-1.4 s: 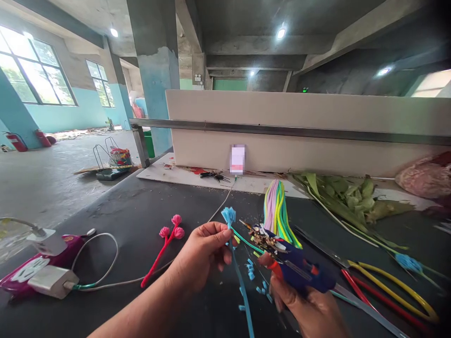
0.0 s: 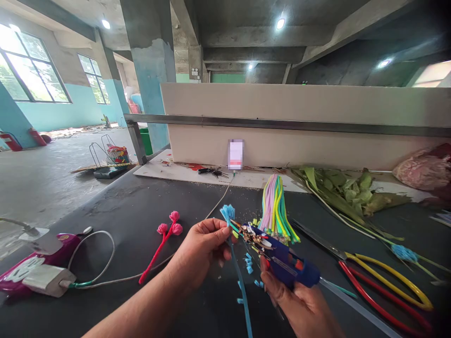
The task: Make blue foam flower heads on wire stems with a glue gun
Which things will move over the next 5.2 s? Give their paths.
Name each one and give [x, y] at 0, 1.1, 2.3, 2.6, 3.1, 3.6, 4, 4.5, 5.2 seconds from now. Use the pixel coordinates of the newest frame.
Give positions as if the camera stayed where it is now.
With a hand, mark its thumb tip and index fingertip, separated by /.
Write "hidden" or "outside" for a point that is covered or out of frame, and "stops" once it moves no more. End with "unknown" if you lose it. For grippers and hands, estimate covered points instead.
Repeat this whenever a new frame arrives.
blue flower head on stem: [230, 237] [226, 239] [199, 227] [193, 223] [202, 234] [214, 248] stops
blue hot glue gun: [283, 261] [312, 249] [339, 299] [336, 292] stops
left hand: [231, 227]/[229, 236] [227, 223]/[225, 233] [201, 211]/[198, 217] [194, 209]/[192, 215] [209, 220]/[205, 224] [223, 237]/[219, 239] [224, 240]/[219, 241] stops
right hand: [265, 271]/[259, 263] [301, 257]/[287, 258] [300, 275]/[305, 280] [207, 267]/[201, 270] [222, 248]/[217, 254] [239, 236]/[237, 239] [239, 231]/[235, 237] [241, 232]/[238, 240] [243, 226]/[244, 216]

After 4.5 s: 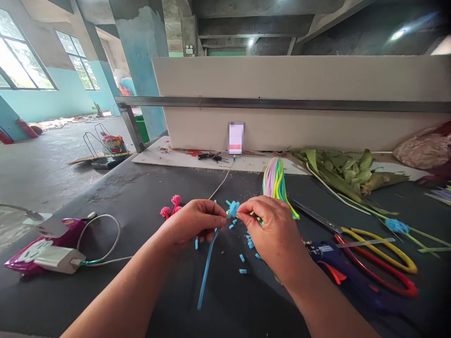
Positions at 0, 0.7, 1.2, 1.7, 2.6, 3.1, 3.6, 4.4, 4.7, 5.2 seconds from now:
blue flower head on stem: [219, 228] [220, 228] [222, 227] [223, 226] [225, 224] [230, 224] [235, 226] [236, 227] [237, 227] [238, 223]
left hand: [228, 222]/[226, 222] [229, 220]/[225, 220] [231, 220]/[227, 219] [231, 218]/[227, 219] [236, 217]/[231, 218] [233, 214]/[229, 215] [231, 213]/[227, 205] [234, 212]/[237, 211] [236, 210]/[242, 205] [243, 212]/[239, 211]
right hand: [244, 210]/[241, 217] [246, 204]/[247, 195] [239, 211]/[236, 196] [241, 206]/[238, 192] [234, 208]/[229, 204] [235, 207]/[227, 200] [232, 209]/[228, 207] [235, 211]/[230, 209] [237, 210]/[233, 210] [242, 202]/[240, 201]

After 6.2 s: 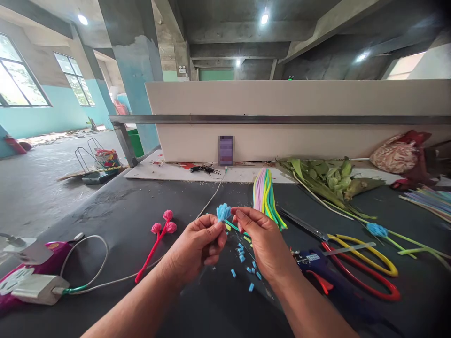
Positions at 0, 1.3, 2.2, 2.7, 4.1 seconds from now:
left hand: [223, 223]/[217, 232] [227, 229]/[226, 238] [224, 224]/[220, 232] [226, 226]/[223, 234] [226, 227]/[223, 235]
right hand: [236, 211]/[231, 211] [227, 219]/[226, 220] [229, 217]/[223, 212] [228, 216]/[224, 213] [231, 214]/[224, 208]

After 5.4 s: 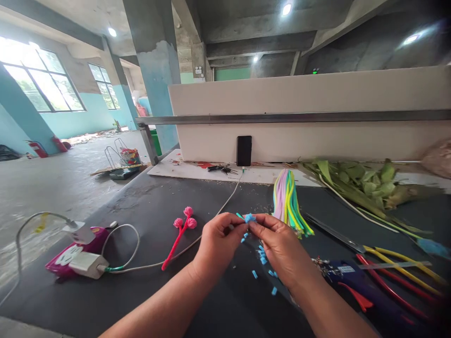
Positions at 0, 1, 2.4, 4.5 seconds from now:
blue flower head on stem: [246, 223] [229, 225] [250, 238] hidden
blue hot glue gun: [352, 279] [352, 279] [345, 282] [341, 289]
pink three-headed flower on red stem: [181, 232] [181, 232] [181, 232] [212, 225]
left hand: [247, 226]/[245, 229] [241, 218]/[238, 224] [257, 231]/[251, 235] [244, 325]/[273, 316]
right hand: [247, 221]/[246, 219] [325, 236]/[314, 218] [348, 291]/[348, 296] [205, 221]/[209, 218]

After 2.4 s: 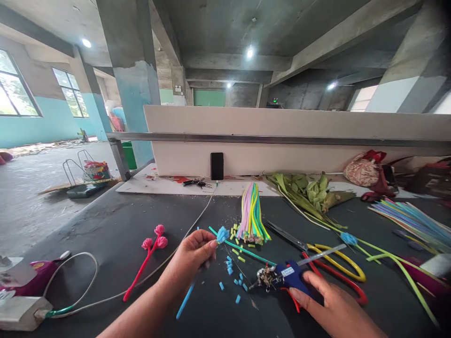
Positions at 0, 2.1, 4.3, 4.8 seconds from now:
blue flower head on stem: [214, 248] hidden [204, 255] [211, 249]
blue hot glue gun: [292, 277] [291, 287] stops
pink three-headed flower on red stem: [150, 253] [181, 240] [144, 259] [144, 259]
left hand: [220, 241]/[216, 245] [190, 325]/[221, 315] [209, 247]/[206, 249] [212, 241]/[209, 251]
right hand: [294, 285]/[296, 289] [173, 237]/[178, 234] unknown

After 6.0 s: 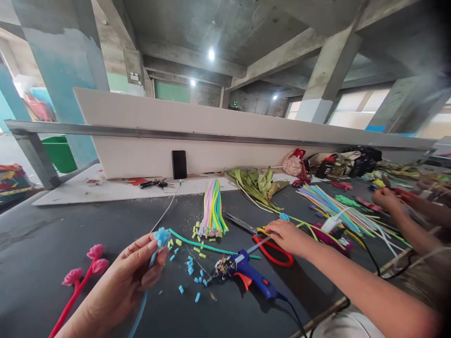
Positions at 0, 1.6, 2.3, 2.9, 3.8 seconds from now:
blue flower head on stem: [155, 255] [161, 260] [169, 257] stops
scissors with red and yellow handles: [264, 238] [291, 201] [203, 243] [202, 245] [201, 246]
left hand: [161, 242]/[160, 254] [164, 240]/[170, 236] [173, 250]/[175, 248] [175, 246]/[178, 249] [178, 251]/[179, 254]
right hand: [273, 235]/[267, 237] [284, 197]/[270, 197] [182, 250]/[190, 234] [184, 248]/[192, 232] [185, 247]/[190, 232]

